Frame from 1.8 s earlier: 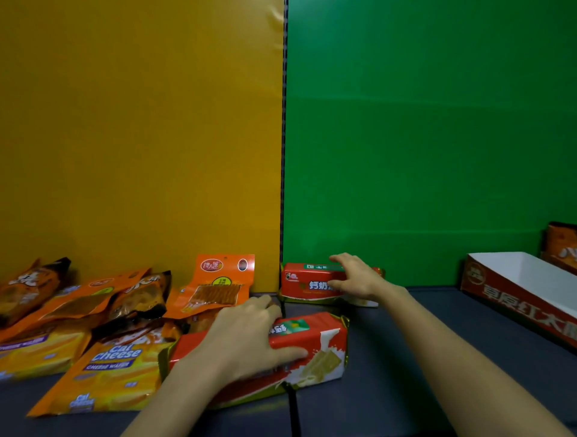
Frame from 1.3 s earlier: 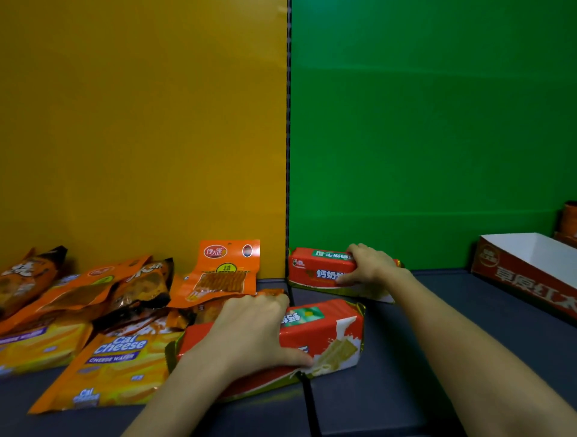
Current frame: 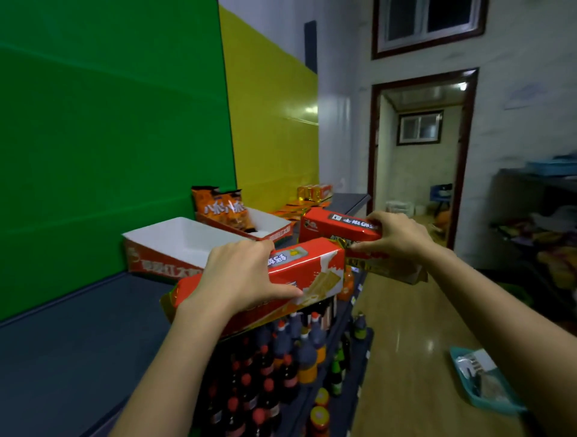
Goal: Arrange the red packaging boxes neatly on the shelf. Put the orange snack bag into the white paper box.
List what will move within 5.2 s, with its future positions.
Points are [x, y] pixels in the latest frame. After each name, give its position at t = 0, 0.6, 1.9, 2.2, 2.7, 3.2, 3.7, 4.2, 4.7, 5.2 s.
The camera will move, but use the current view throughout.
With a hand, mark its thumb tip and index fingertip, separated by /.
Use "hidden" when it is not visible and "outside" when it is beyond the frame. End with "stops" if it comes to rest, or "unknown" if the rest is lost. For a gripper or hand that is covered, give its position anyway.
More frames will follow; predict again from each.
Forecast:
red biscuit box: [257, 287] [358, 226] [361, 186] [348, 185] [336, 188] [342, 181] [341, 182] [341, 181] [354, 176] hidden
red biscuit box: [361, 243] [413, 203] [397, 163] [380, 167] [360, 187] [352, 185] [349, 187] [347, 187] [358, 182] hidden
left hand: [307, 290]/[274, 253] [386, 228]/[359, 211] [370, 185]/[357, 178] [355, 185]/[344, 180] [342, 188]/[331, 185] [334, 176]/[328, 176] [336, 185]/[338, 186] [336, 183]/[330, 186] [347, 192]/[344, 198] [362, 213]/[361, 222]
right hand: [346, 245]/[361, 222] [406, 204]/[412, 187] [398, 164]/[395, 156] [383, 170]/[377, 162] [360, 189]/[353, 184] [352, 186]/[341, 183] [346, 180]/[342, 186] [345, 180]/[339, 181] [352, 185]/[349, 184] [357, 202]/[352, 201]

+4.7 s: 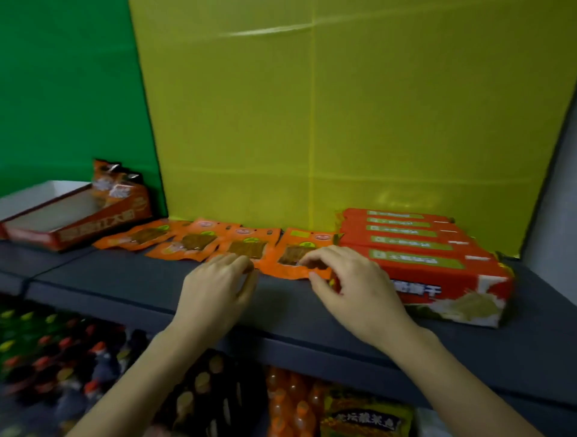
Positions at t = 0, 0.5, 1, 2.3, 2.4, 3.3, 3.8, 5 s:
left hand: [256, 273]/[248, 283] outside outside outside outside outside outside outside
right hand: [308, 266]/[299, 258] [36, 288]/[29, 272] outside outside outside outside outside outside

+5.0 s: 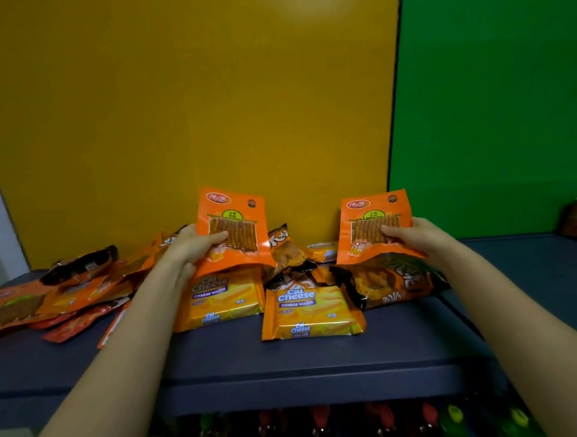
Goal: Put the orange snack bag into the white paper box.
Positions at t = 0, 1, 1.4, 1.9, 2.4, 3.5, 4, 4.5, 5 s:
flat orange spicy-stick packet: [376, 227] outside outside outside outside outside outside hidden hidden
flat orange spicy-stick packet: [233, 232] outside outside outside outside outside outside outside hidden
left hand: [228, 235]/[228, 229] outside outside outside outside outside outside outside outside
right hand: [377, 227]/[379, 229] outside outside outside outside outside outside outside outside

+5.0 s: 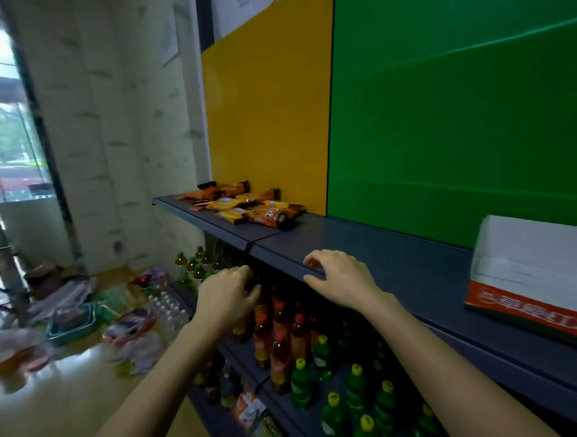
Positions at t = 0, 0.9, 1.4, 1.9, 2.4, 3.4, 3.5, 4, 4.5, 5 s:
orange and black snack bag: [265, 196] [265, 196] [265, 196] [264, 199] [266, 202] [301, 198] [317, 203] [426, 249] outside outside
orange and black snack bag: [272, 216] [272, 216] [272, 218] [267, 218] [269, 216] [289, 216] [298, 223] [433, 288] outside outside
left hand: [262, 277]/[249, 276] [220, 208]/[217, 206] [240, 195]/[236, 198] [254, 191]/[249, 199] [258, 199]/[255, 202] [280, 186]/[290, 189] [293, 192]/[305, 196] [388, 235]/[408, 237] outside outside
right hand: [302, 270]/[301, 254] [268, 214]/[289, 217] [271, 213]/[293, 214] [271, 211]/[288, 223] [269, 210]/[290, 215] [307, 203]/[301, 206] [319, 207]/[312, 208] [493, 257]/[473, 263] outside outside

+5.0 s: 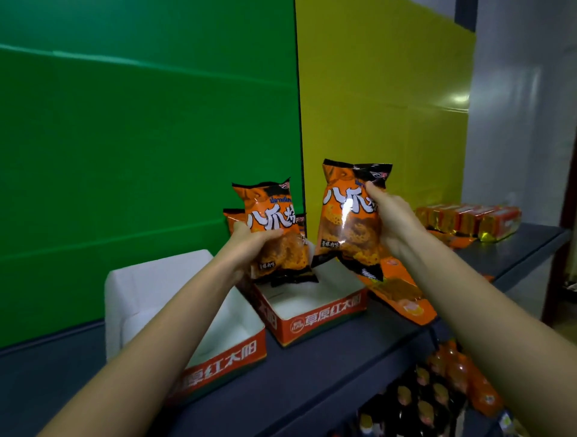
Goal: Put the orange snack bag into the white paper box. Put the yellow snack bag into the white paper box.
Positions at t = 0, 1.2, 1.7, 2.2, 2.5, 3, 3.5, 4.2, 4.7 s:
orange and black snack bag: [274, 232] [271, 260] [271, 261] [261, 250] stops
orange and black snack bag: [352, 216] [296, 255] [300, 258] [304, 251] stops
left hand: [286, 230]/[263, 223] [276, 269]/[243, 248] [268, 259]/[237, 250] [96, 308]/[73, 313] outside unknown
right hand: [362, 181]/[352, 191] [305, 225]/[308, 214] [308, 225]/[314, 204] [187, 288]/[168, 281] outside unknown

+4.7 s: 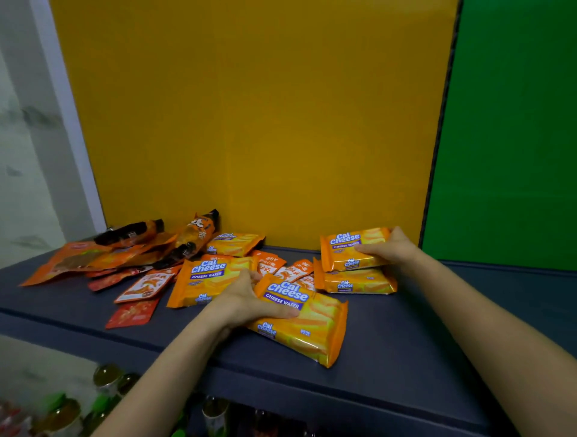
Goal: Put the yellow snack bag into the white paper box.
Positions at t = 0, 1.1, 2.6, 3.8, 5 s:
yellow Cal Cheese wafer pack: [296, 317] outside outside outside outside
yellow Cal Cheese wafer pack: [356, 250] outside outside outside outside
left hand: [297, 308]/[268, 277] outside outside outside outside
right hand: [356, 245]/[386, 230] outside outside outside outside

